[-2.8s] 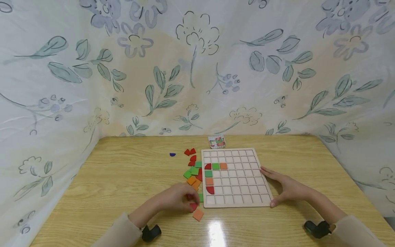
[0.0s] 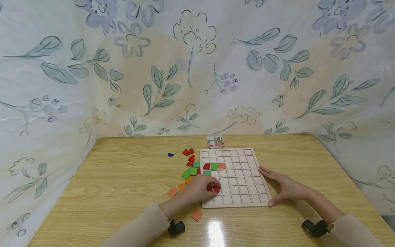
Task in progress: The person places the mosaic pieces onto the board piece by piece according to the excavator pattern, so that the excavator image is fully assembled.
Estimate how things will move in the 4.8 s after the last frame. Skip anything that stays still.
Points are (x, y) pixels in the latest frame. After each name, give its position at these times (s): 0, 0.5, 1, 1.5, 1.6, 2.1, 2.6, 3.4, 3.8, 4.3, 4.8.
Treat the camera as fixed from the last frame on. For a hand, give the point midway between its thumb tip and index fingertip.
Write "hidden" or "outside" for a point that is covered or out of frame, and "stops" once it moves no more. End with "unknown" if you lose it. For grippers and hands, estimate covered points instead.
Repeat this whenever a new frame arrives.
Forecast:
red quarter-circle tile: (186, 152) (186, 152) (186, 152) (186, 153) (186, 153) (186, 153) (186, 152) (183, 151) (182, 153) (182, 152) (207, 154)
left hand: (221, 192) (221, 191) (218, 185) (194, 159) (191, 157) (187, 153) (186, 152) (188, 152) (187, 153) (188, 152) (212, 155)

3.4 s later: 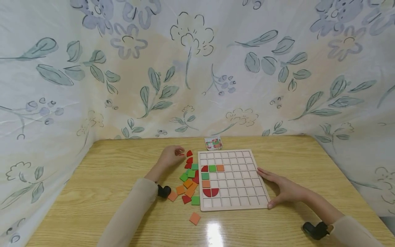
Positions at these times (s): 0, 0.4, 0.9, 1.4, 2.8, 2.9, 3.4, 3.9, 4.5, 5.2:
red quarter-circle tile: (181, 154) (180, 156) (180, 155) (205, 156) (228, 161) stops
left hand: (186, 154) (185, 156) (186, 155) (210, 157) (231, 160) (231, 159) (206, 152) (188, 173) (178, 197) (178, 197)

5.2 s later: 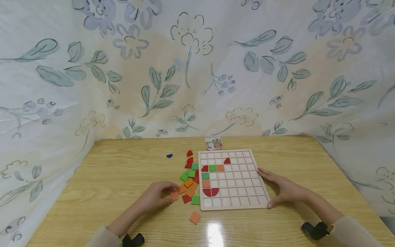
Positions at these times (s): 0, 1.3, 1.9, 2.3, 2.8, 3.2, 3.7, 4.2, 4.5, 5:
orange square tile: (175, 196) (215, 166) (230, 159) (234, 160) stops
left hand: (177, 196) (218, 166) (234, 159) (237, 161) (237, 158) (226, 152) (194, 149) (193, 148) (195, 152) (194, 153)

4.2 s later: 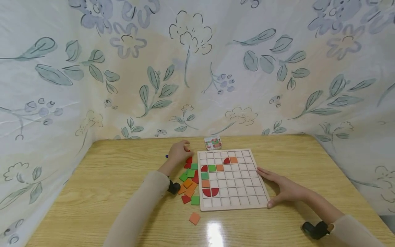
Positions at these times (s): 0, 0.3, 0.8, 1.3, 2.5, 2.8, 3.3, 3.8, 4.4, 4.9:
red quarter-circle tile: (190, 153) (190, 153) (190, 153) (188, 148) (235, 157) (239, 157) stops
left hand: (192, 148) (194, 151) (193, 153) (192, 149) (240, 158) (244, 158) (245, 160) (246, 159) (224, 147) (193, 155)

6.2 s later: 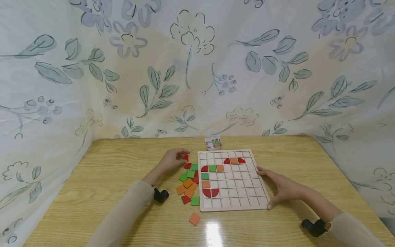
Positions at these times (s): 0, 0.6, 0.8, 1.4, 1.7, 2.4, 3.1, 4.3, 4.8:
red quarter-circle tile: (186, 158) (186, 158) (185, 156) (191, 156) (203, 158) (232, 166) (235, 167) stops
left hand: (189, 158) (189, 158) (189, 156) (196, 156) (208, 158) (236, 167) (239, 168) (220, 157) (194, 162)

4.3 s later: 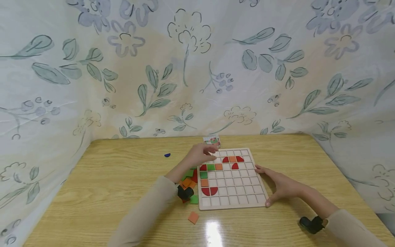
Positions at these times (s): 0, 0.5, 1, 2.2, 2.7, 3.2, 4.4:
green square tile: (189, 173) (189, 173) (189, 172) (186, 167) (201, 167) (221, 165) (226, 167)
left hand: (218, 155) (193, 160) (192, 172) (190, 168) (205, 167) (226, 166) (230, 167)

